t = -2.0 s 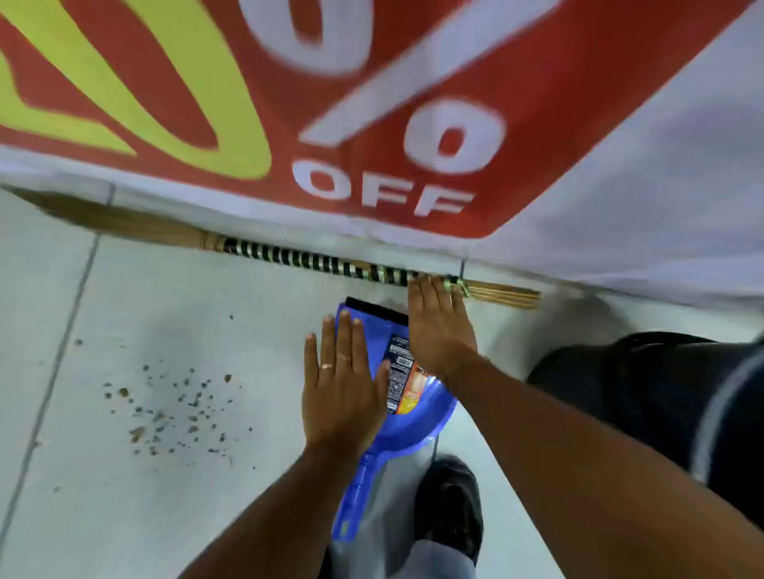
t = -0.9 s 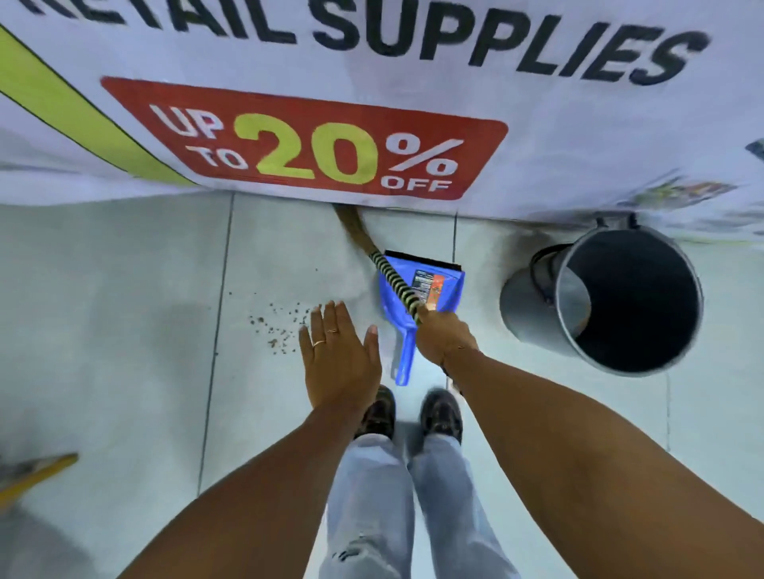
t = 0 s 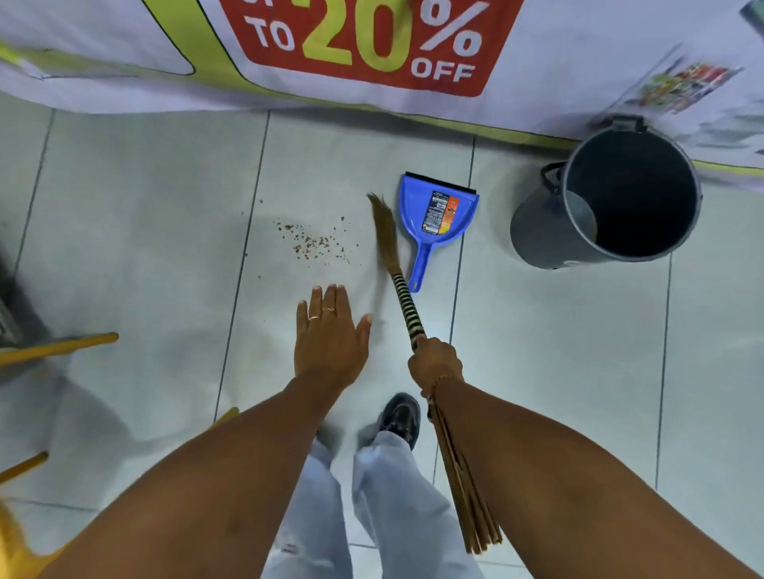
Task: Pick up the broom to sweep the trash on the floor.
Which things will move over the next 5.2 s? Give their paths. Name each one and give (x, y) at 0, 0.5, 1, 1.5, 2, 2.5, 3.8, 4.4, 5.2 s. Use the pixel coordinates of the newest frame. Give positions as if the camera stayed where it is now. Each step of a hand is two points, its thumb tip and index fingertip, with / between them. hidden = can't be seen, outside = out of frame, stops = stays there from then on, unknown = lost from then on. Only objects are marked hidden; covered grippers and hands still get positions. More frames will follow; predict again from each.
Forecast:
straw broom with striped handle: (409, 313) (326, 323) (294, 374) (226, 319) (318, 192) (351, 174) (246, 328) (268, 318) (381, 291)
pile of brown crumbs: (313, 242) (289, 243) (231, 258) (248, 233) (292, 238) stops
left hand: (365, 315)/(336, 285) (277, 343)/(260, 320) (216, 355)/(207, 331) (164, 333)/(157, 315) (249, 242)/(235, 231) (296, 205)/(276, 195) (189, 313)/(179, 294) (212, 322)/(204, 300) (345, 305)/(325, 285)
right hand: (418, 354)/(416, 345) (340, 365)/(344, 345) (297, 414)/(306, 414) (232, 362)/(245, 345) (341, 222)/(350, 230) (410, 193)/(389, 192) (269, 377)/(273, 363) (323, 386)/(317, 356) (436, 366)/(423, 331)

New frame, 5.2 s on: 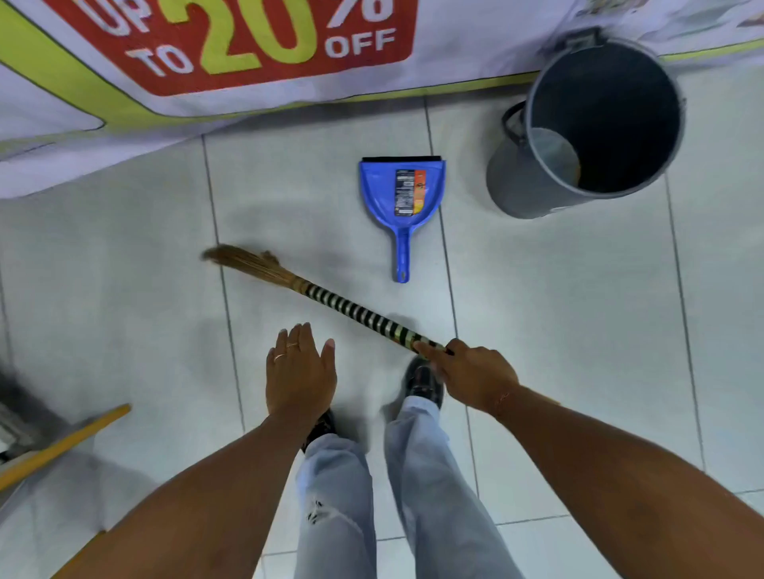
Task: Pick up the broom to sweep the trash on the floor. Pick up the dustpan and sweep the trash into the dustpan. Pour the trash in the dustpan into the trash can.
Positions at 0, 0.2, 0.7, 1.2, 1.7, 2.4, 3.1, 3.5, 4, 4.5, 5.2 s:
straw broom with striped handle: (361, 314) (411, 248) (482, 214) (447, 228) (373, 288) (320, 312) (364, 334) (344, 334) (313, 340) (317, 262) (551, 267)
blue plastic dustpan: (402, 199) (402, 199) (401, 196) (378, 210) (303, 289) (237, 351) (235, 311) (230, 314) (230, 319) (233, 273) (594, 174)
pile of brown crumbs: (270, 258) (270, 258) (270, 258) (270, 258) (270, 258) (270, 258) (257, 298) (258, 302) (254, 309) (267, 262) (595, 192)
left hand: (327, 342)/(302, 324) (374, 302)/(349, 285) (421, 244)/(393, 236) (393, 261)/(377, 257) (290, 352)/(268, 344) (232, 394)/(220, 391) (208, 357)/(194, 337) (200, 360)/(187, 338) (212, 374)/(200, 363) (214, 350)/(193, 339) (557, 160)/(539, 172)
right hand: (439, 372)/(417, 339) (474, 332)/(463, 308) (472, 258)/(483, 257) (448, 291)/(465, 269) (387, 328)/(401, 305) (326, 335)/(341, 322) (390, 368)/(387, 349) (370, 364)/(368, 346) (333, 380)/(336, 352) (339, 325)/(339, 281) (570, 315)/(567, 281)

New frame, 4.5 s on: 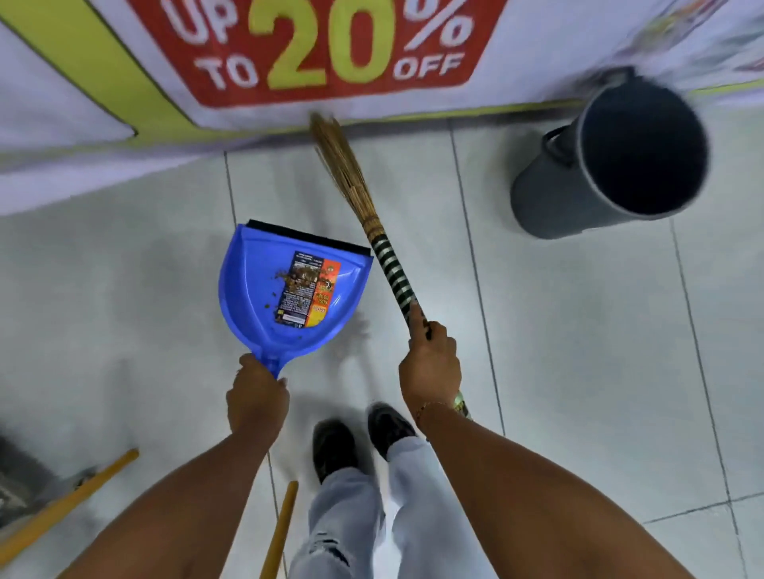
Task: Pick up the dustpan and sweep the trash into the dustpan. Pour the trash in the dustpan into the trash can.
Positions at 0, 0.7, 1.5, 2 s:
straw broom with striped handle: (398, 281) (619, 282) (568, 239) (367, 172)
blue plastic dustpan: (290, 295) (678, 179) (484, 174) (310, 238)
pile of brown crumbs: (301, 283) (634, 208) hidden hidden
left hand: (282, 379)/(256, 368) (633, 180)/(607, 192) (454, 239)/(454, 232) (321, 301)/(321, 296)
right hand: (423, 346)/(421, 300) (648, 328)/(635, 295) (604, 273)/(587, 253) (397, 175)/(388, 173)

